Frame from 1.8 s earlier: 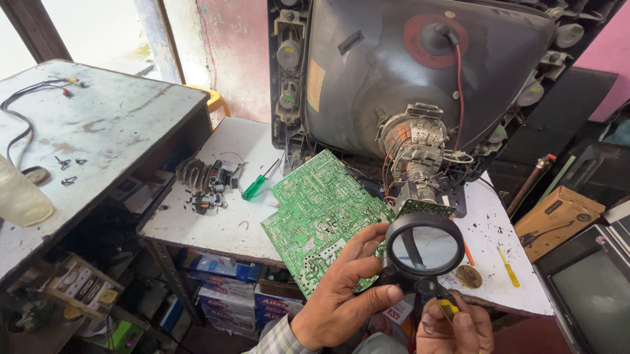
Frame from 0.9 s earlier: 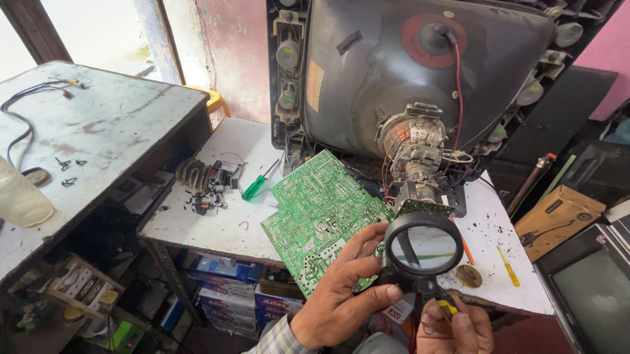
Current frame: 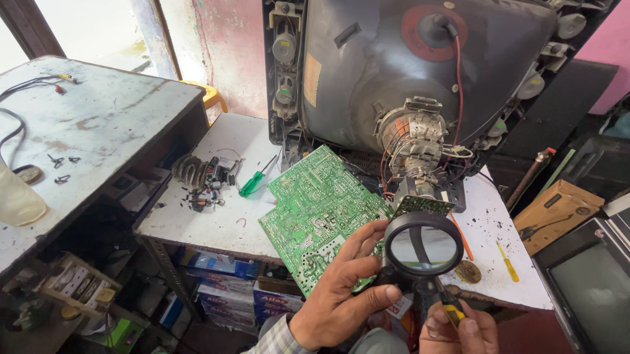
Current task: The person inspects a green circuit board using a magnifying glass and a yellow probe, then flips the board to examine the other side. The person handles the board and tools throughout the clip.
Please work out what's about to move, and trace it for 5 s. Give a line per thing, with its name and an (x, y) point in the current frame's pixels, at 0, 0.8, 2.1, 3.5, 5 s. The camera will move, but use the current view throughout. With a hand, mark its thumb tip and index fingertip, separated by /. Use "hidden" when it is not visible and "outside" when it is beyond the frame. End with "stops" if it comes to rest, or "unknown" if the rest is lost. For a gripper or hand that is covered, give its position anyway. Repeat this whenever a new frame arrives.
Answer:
black magnifying glass: (422, 253) (422, 249) (421, 249) (423, 251) (448, 264)
yellow-handled soldering iron: (453, 311) (450, 307) (448, 302) (451, 302) (483, 326)
left hand: (397, 296)/(403, 275) (397, 293)/(406, 265) (397, 293)/(405, 266) (398, 295)/(405, 271) (421, 310)/(422, 286)
right hand: (469, 323)/(460, 310) (466, 319)/(458, 313) (464, 315)/(456, 307) (469, 311)/(463, 294) (504, 335)/(480, 322)

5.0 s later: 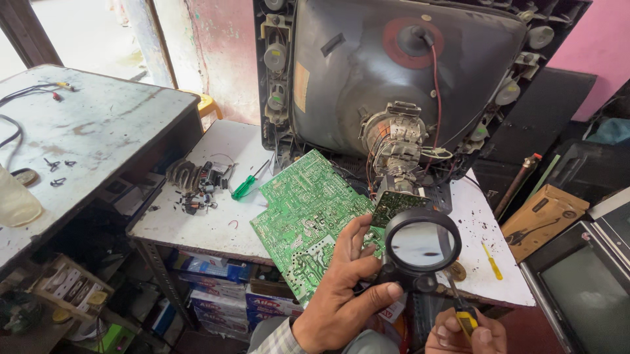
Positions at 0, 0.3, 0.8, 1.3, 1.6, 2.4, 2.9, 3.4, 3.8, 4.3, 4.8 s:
black magnifying glass: (421, 250) (428, 251) (437, 240) (420, 236) (412, 238) (410, 253) (406, 254) (412, 255) stops
yellow-handled soldering iron: (465, 318) (467, 319) (463, 320) (459, 320) (457, 321) (476, 338) (470, 339) (458, 334) (452, 329) (445, 317) (443, 310)
right hand: (484, 326)/(462, 314) (486, 325)/(461, 313) (460, 300)/(439, 292) unknown

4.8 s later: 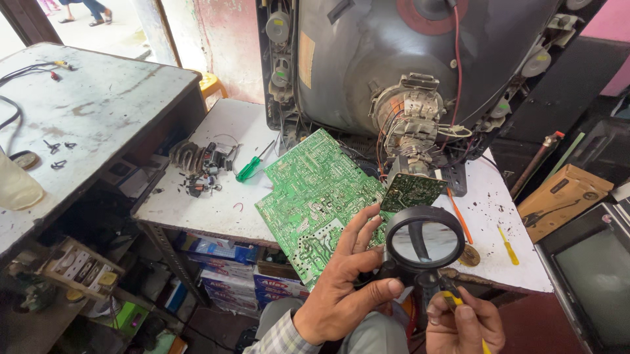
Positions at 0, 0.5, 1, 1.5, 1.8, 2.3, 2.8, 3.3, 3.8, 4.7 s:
yellow-handled soldering iron: (453, 299) (452, 298) (507, 314) (500, 298) (508, 308) (465, 298) (462, 294) stops
right hand: (466, 310)/(459, 300) (466, 309)/(459, 301) (522, 324)/(516, 327) (508, 295)/(506, 301) (524, 319)/(514, 323) (482, 308)/(476, 299) (477, 304)/(472, 294) stops

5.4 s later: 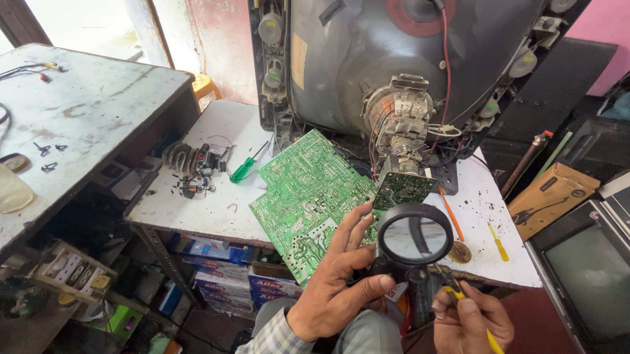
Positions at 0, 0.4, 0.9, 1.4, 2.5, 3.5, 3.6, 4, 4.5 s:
yellow-handled soldering iron: (454, 293) (456, 294) (470, 305) (456, 301) (458, 300) (449, 298) (449, 298) (449, 300) (449, 304)
left hand: (389, 284)/(397, 262) (389, 284)/(398, 261) (397, 288)/(390, 281) (396, 287)/(390, 280) (394, 285)/(395, 274) (389, 283)/(385, 279) (389, 282)/(382, 280) (385, 281)/(380, 275) (384, 282)/(387, 266)
right hand: (468, 303)/(465, 294) (472, 305)/(467, 298) (484, 314)/(476, 311) (470, 310)/(465, 302) (471, 310)/(468, 303) (464, 309)/(460, 302) (464, 309)/(460, 302) (464, 309)/(458, 302) (463, 315)/(456, 305)

